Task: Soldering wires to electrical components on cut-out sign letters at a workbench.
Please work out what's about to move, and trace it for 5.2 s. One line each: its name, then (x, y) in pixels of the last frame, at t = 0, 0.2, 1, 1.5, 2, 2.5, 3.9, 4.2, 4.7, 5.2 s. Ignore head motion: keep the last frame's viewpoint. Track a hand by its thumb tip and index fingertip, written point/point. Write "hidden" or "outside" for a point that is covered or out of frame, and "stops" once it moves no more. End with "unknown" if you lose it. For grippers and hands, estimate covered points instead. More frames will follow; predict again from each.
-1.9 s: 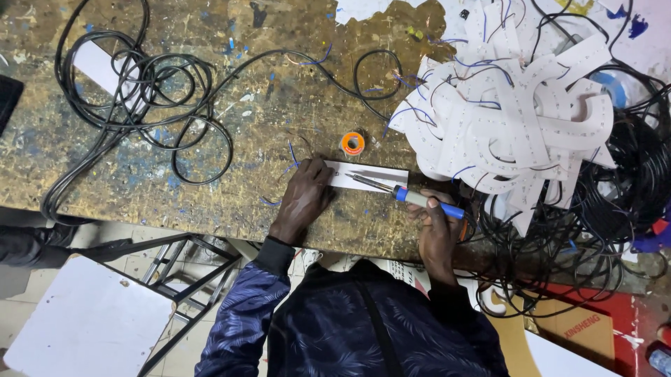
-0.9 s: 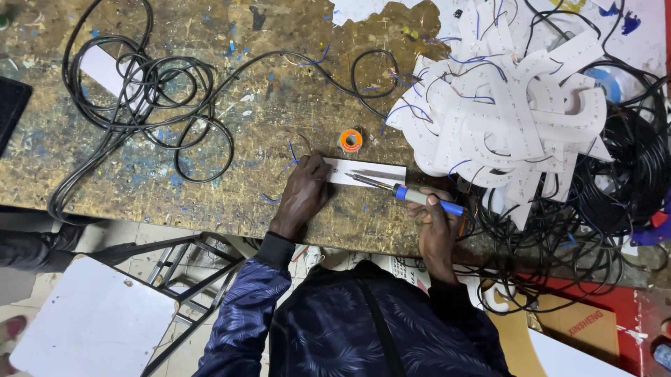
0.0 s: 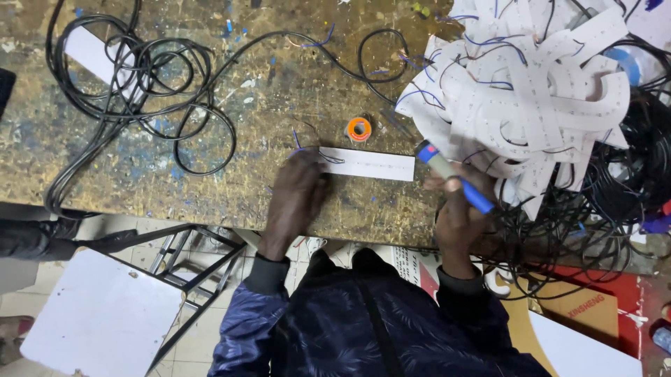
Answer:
blue and grey soldering iron: (427, 153) (401, 168) (545, 186) (605, 210) (622, 202) (577, 186) (667, 219) outside outside outside
straight white letter strip with LEDs: (366, 164) (369, 164) (402, 156) (547, 107) (567, 86) stops
purple hot glue gun: (661, 220) (661, 220) (661, 220) (661, 220) (661, 220) (661, 220) (661, 220) (661, 220) outside outside
left hand: (327, 180)/(327, 167) (344, 191)/(347, 156) (375, 177)/(368, 145) (539, 139)/(524, 102) (578, 193)/(579, 193) (573, 216)/(563, 228) (668, 253)/(640, 250) outside outside outside
right hand: (452, 178)/(448, 170) (422, 195)/(422, 183) (554, 230)/(556, 211) (611, 254)/(618, 237) (630, 246)/(631, 222) (602, 238)/(592, 213) (616, 270)/(597, 259) (660, 250)/(660, 240) (654, 208)/outside outside

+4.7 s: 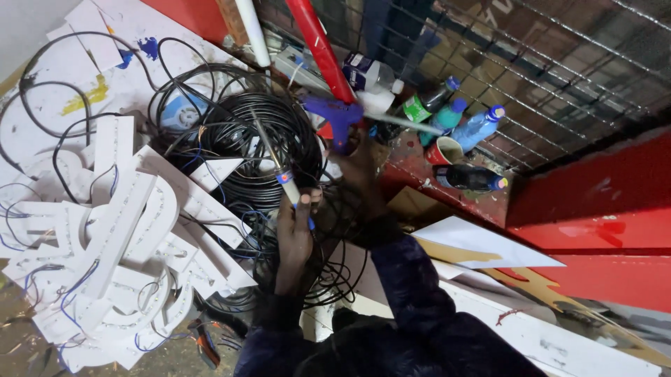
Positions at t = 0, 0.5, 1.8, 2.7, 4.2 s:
blue and grey soldering iron: (285, 178) (264, 190) (224, 278) (222, 297) outside
purple hot glue gun: (338, 116) (352, 104) (350, 129) stops
left hand: (304, 194)/(316, 193) (287, 209)/(297, 205) (249, 294)/(258, 282) (235, 329)/(229, 307) outside
right hand: (322, 153)/(348, 127) (332, 158)/(342, 141) (346, 170)/(348, 153) (255, 327)/(243, 306) outside

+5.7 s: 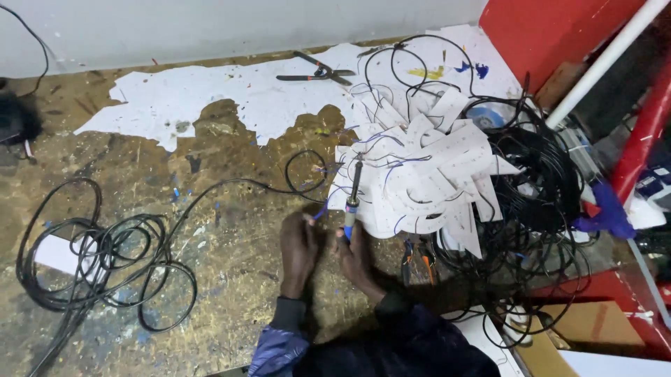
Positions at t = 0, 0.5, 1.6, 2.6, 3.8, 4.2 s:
blue and grey soldering iron: (351, 207) (371, 232) (577, 260) (510, 175) (510, 171) (445, 186)
straight white letter strip with LEDs: (440, 157) (440, 157) (440, 157) (440, 157) (434, 146) (370, 157)
pile of white cut-out letters: (419, 168) (419, 168) (419, 168) (419, 168) (407, 163) (344, 173)
short blue wire piece: (322, 209) (316, 224) hidden (566, 155) stops
left hand: (306, 221)/(312, 222) (304, 237)/(308, 240) (584, 221)/(568, 185) (380, 220)/(350, 221) (359, 190)/(371, 191) (296, 215)/(307, 205)
right hand: (340, 230)/(340, 233) (359, 256)/(356, 257) (552, 277)/(547, 281) (497, 196)/(494, 193) (491, 195)/(490, 192) (435, 205)/(434, 198)

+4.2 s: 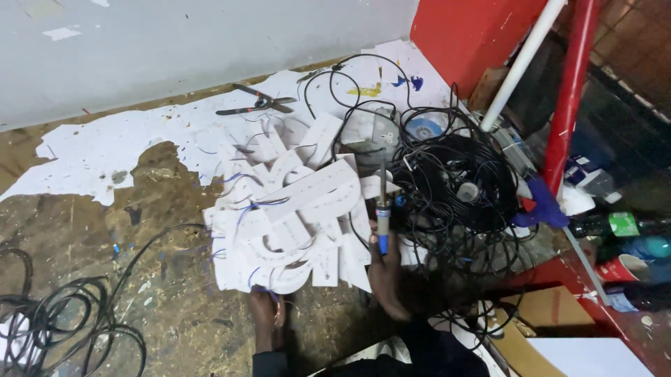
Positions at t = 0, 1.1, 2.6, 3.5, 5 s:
blue and grey soldering iron: (383, 213) (356, 221) (345, 140) (356, 131) (327, 154)
straight white letter strip with LEDs: (306, 194) (226, 199) stops
pile of white cut-out letters: (288, 209) (209, 219) stops
grey double power socket: (384, 126) (384, 126) (384, 126) (385, 134) (374, 148)
black power cord with bare ends: hidden hidden hidden (409, 159) (393, 172)
left hand: (239, 263)/(252, 249) (262, 277)/(269, 264) (356, 163)/(353, 158) (365, 141)/(360, 149) (356, 160)/(348, 161)
right hand: (375, 233)/(374, 225) (357, 247)/(352, 235) (381, 224)/(374, 227) (375, 174)/(370, 151) (390, 169)/(385, 157)

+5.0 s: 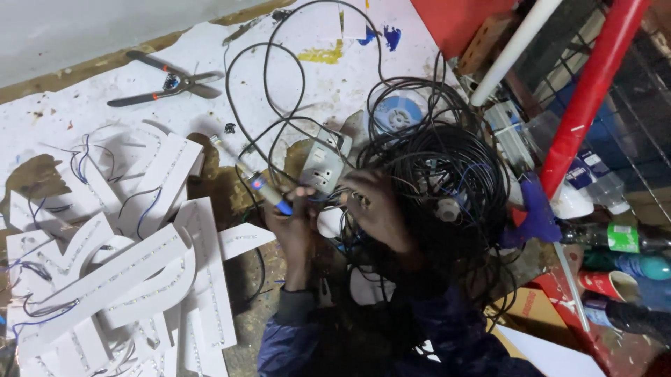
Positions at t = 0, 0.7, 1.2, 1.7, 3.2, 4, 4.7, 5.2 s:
blue and grey soldering iron: (258, 182) (265, 188) (273, 188) (257, 153) (262, 163) stops
grey double power socket: (325, 162) (324, 160) (326, 162) (315, 155) (311, 156) stops
black power cord with bare ends: (350, 195) (348, 157) (362, 152) (362, 165) (331, 168) (324, 167) (314, 165) (315, 162)
left hand: (300, 187)/(288, 187) (302, 193)/(298, 188) (311, 192)/(309, 192) (287, 165)/(287, 173) (286, 178)/(287, 186) stops
right hand: (344, 197)/(337, 183) (342, 159)/(341, 143) (359, 147)/(356, 145) (362, 170)/(359, 169) (328, 166)/(331, 168) (324, 168)/(323, 171) (304, 162)/(313, 170) (309, 168)/(313, 167)

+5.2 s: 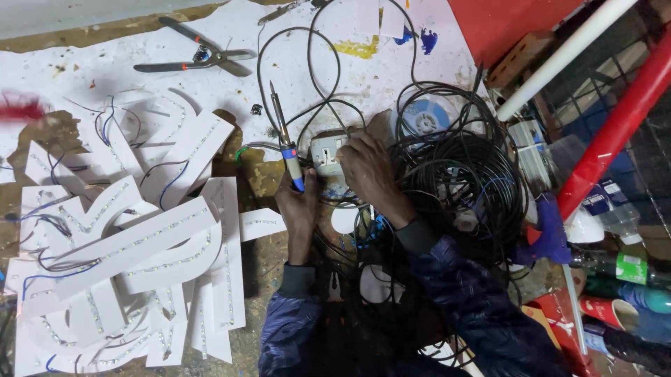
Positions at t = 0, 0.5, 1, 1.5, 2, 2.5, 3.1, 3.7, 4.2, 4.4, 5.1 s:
black power cord with bare ends: (342, 156) (342, 156) (342, 158) (342, 158) (344, 156) (338, 156) (334, 158) (325, 190) (326, 177) (336, 160) (331, 163)
right hand: (337, 162)/(341, 161) (334, 152)/(346, 156) (336, 153)/(344, 156) (342, 148)/(335, 142) (339, 158)/(340, 156) (335, 156)/(333, 156) (335, 157)/(330, 161) (315, 192)/(317, 178) (333, 170)/(326, 165) (335, 157)/(332, 155) (328, 158)/(327, 160)

